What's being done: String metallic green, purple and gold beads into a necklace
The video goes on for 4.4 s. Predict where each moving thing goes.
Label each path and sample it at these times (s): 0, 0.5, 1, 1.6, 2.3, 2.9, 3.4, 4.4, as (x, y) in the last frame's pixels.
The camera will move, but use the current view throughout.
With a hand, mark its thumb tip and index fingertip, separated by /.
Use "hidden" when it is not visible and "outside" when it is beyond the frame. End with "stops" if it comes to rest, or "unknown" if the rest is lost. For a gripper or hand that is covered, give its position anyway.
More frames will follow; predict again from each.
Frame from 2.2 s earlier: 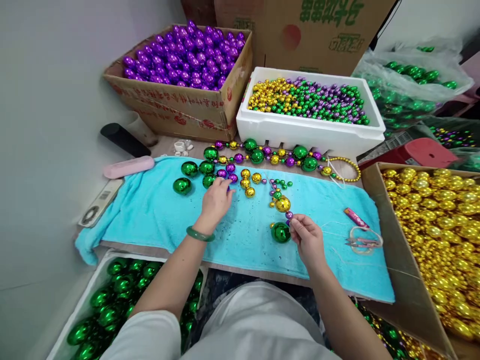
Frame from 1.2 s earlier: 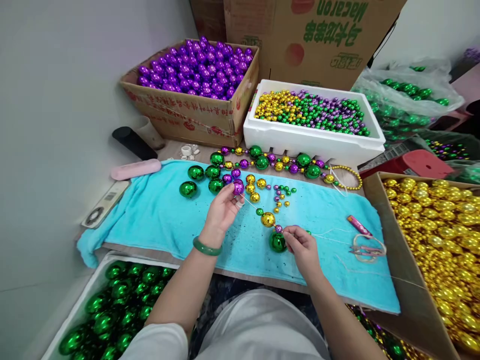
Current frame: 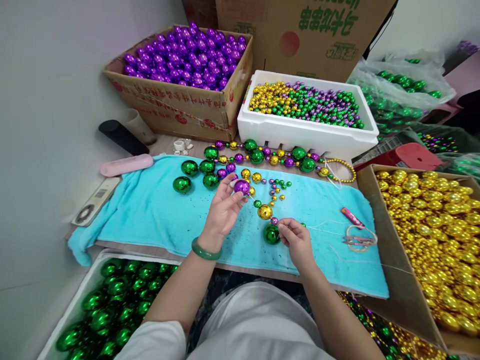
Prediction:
long thin beading needle: (261, 207) (262, 209) (259, 210) (224, 187) (175, 188) (220, 193) (216, 192) (190, 182)
partly strung green, purple and gold bead strand: (272, 232) (270, 231) (266, 230) (262, 223) (272, 228) (281, 228) (274, 226) (282, 220)
medium purple bead: (241, 188) (241, 192) (245, 200) (234, 200) (234, 219) (251, 226) (246, 217) (246, 212)
left hand: (244, 192)/(235, 175) (247, 199)/(234, 176) (253, 210)/(240, 181) (217, 181)/(219, 182) (171, 181)/(165, 179) (237, 213)/(232, 205) (230, 197)/(226, 195) (215, 192)/(213, 189)
right hand: (278, 223)/(278, 227) (278, 224)/(278, 226) (274, 224)/(275, 227) (260, 214)/(258, 207) (226, 216)/(220, 215) (249, 209)/(242, 202) (360, 251)/(350, 241) (346, 224)/(342, 224)

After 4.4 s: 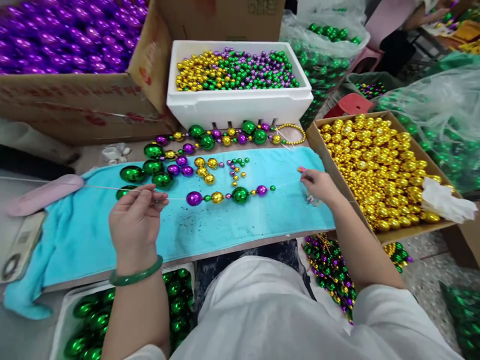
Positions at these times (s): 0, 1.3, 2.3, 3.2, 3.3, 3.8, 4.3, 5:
long thin beading needle: (114, 188) (265, 165) (276, 163) (261, 163) (253, 171) (226, 184) (225, 184) (232, 180)
partly strung green, purple and gold bead strand: (240, 195) (261, 182) (254, 178) (259, 182) stops
medium purple bead: (194, 199) (220, 198) (223, 188) stops
small gold bead: hidden hidden hidden hidden (230, 165) (197, 160) (194, 161) (242, 191)
left hand: (154, 189)/(153, 187) (228, 195)/(233, 191) (226, 192)/(228, 182) (234, 176)/(236, 174) (231, 169)/(234, 166) (200, 160)/(203, 157) (206, 165)/(198, 154) (175, 181)/(164, 172)
right hand: (302, 179)/(300, 181) (241, 184)/(240, 187) (266, 197)/(262, 187) (267, 189)/(265, 189) (263, 191)/(261, 191) (247, 200)/(246, 203) (246, 199)/(245, 202) (244, 195)/(245, 197)

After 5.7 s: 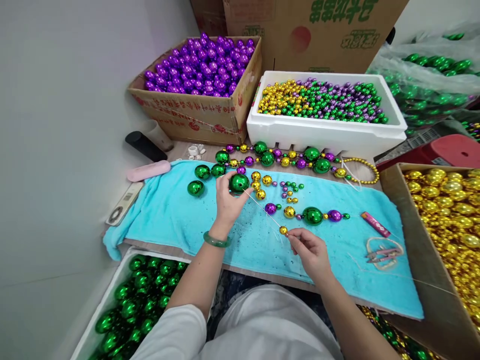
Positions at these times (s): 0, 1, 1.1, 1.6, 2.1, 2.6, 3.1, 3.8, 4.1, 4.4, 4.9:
long thin beading needle: (266, 212) (272, 215) (273, 214) (272, 214) (276, 215) (274, 212) (286, 209) (291, 203) (282, 204) stops
small gold bead: (283, 230) (283, 227) (284, 226) (284, 226) (287, 226) (284, 227) (294, 227) (307, 226) (298, 226) (295, 226) (292, 226)
large green bead: (239, 184) (255, 194) (257, 194) (254, 195) (266, 203) (276, 213) (291, 220) (297, 211) (287, 211) (284, 211) (282, 211)
small light purple bead: (275, 184) (275, 184) (275, 184) (275, 184) (275, 184) (275, 184) (275, 184) (272, 173) (264, 175) (263, 177) (272, 190)
left hand: (251, 188)/(237, 174) (258, 200)/(257, 184) (262, 203)/(255, 182) (257, 196)/(247, 176) (274, 215)/(259, 181) (284, 224)/(271, 192) (268, 195)/(276, 190) (271, 172)/(274, 168) (262, 175)/(266, 172) (261, 177)/(261, 175) (270, 190)/(268, 186)
right hand: (289, 237)/(286, 239) (289, 232)/(286, 234) (289, 231)/(286, 234) (288, 229)/(287, 231) (289, 230)/(289, 231) (286, 230)/(286, 234) (300, 229)/(301, 234) (310, 231)/(308, 234) (302, 231)/(301, 235) (299, 231)/(299, 234) (295, 230)/(295, 228)

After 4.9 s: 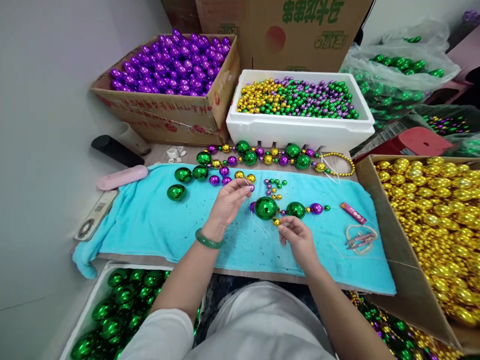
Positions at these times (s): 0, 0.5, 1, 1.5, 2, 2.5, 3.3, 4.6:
long thin beading needle: (263, 204) (257, 205) (280, 189) (358, 208) (360, 206) (337, 177) (329, 181) (260, 210)
medium purple bead: (253, 207) (253, 207) (264, 216) (256, 202) (257, 198) stops
large green bead: (265, 208) (261, 241) (268, 235) (251, 212) (240, 199) (243, 203) stops
small light purple bead: (251, 188) (260, 232) (251, 222) (245, 215) (240, 210) (246, 215) stops
left hand: (251, 188)/(249, 184) (259, 190)/(257, 191) (278, 234)/(277, 209) (258, 218)/(264, 215) (237, 209)/(241, 199) (228, 202)/(235, 189) (227, 181)/(231, 178) (227, 177)/(231, 178)
right hand: (279, 226)/(279, 224) (271, 222)/(269, 215) (280, 217)/(279, 218) (363, 234)/(354, 234) (348, 231)/(341, 233) (322, 227)/(318, 229) (323, 227)/(318, 227) (281, 231)/(281, 234)

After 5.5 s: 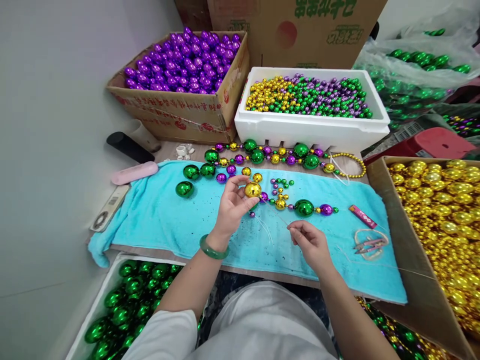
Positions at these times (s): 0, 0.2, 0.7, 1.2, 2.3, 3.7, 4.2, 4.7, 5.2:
long thin beading needle: (272, 209) (273, 209) (280, 215) (279, 214) (283, 213) (289, 199) (277, 198) stops
medium gold bead: (253, 190) (253, 192) (265, 202) (265, 200) (268, 194) (299, 215) (289, 214) stops
small green bead: hidden hidden hidden hidden hidden (277, 170) (258, 172) (257, 173) (254, 174)
left hand: (259, 199)/(247, 180) (258, 199)/(251, 184) (275, 216)/(264, 194) (274, 213)/(266, 192) (275, 204)/(267, 186) (277, 168)/(280, 165) (260, 174)/(257, 169) (259, 176)/(255, 170) (258, 179)/(250, 170)
right hand: (289, 228)/(288, 231) (290, 229)/(289, 231) (290, 224)/(288, 226) (289, 225)/(288, 228) (294, 225)/(292, 227) (304, 223)/(302, 225) (296, 224)/(295, 228) stops

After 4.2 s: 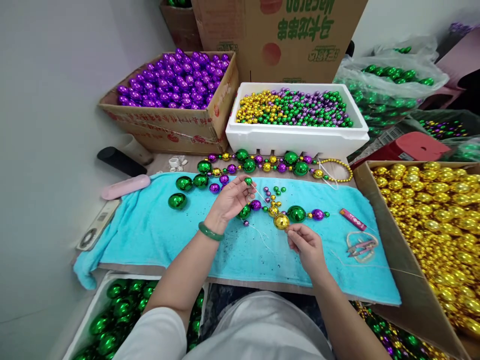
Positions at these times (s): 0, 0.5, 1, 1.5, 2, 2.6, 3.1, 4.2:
long thin beading needle: (269, 206) (266, 206) (266, 206) (271, 203) (255, 213) (255, 213) (260, 215) (279, 208)
medium gold bead: (281, 221) (279, 222) (278, 222) (281, 218) (269, 226) (270, 226) (273, 226) (290, 223)
small green bead: (248, 181) (247, 182) (245, 183) (275, 209) (261, 218) (261, 219) (265, 220) (284, 216)
medium purple bead: hidden hidden hidden (226, 188) (221, 189) (229, 192) (242, 201) (277, 206)
left hand: (250, 183)/(248, 179) (249, 186)/(245, 180) (248, 188)/(241, 180) (225, 187)/(224, 180) (216, 185)/(221, 186) (225, 188)/(229, 186) (241, 204)/(243, 190) (264, 189)/(268, 194)
right hand: (288, 231)/(288, 234) (286, 232)/(286, 235) (285, 231)/(285, 234) (286, 226)/(286, 230) (277, 234)/(277, 237) (278, 234)/(278, 237) (279, 232)/(279, 235) (294, 229)/(294, 233)

